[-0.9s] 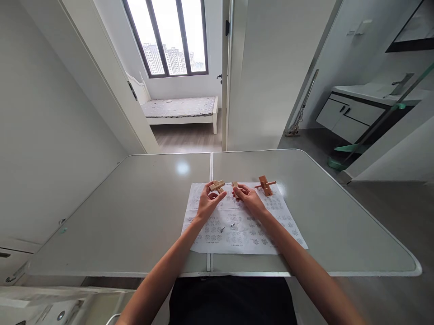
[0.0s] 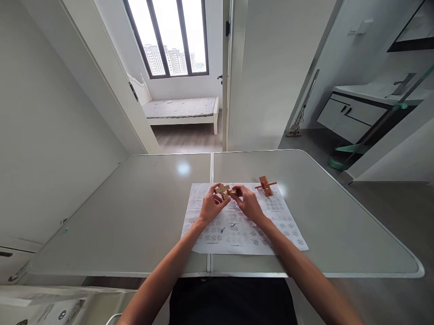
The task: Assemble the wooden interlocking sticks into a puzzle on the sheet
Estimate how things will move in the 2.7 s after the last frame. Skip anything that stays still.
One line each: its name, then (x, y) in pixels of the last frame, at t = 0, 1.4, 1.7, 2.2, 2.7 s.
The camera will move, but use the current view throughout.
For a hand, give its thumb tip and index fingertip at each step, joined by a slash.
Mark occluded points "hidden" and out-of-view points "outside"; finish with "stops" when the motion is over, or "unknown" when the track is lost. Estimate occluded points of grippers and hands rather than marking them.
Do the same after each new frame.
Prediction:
left hand: (230, 200)/(221, 185) (231, 205)/(228, 190) (233, 205)/(229, 190) stops
right hand: (231, 193)/(230, 189) (230, 198)/(226, 195) (229, 198)/(226, 194) (231, 193)/(235, 200) (233, 192)/(242, 204)

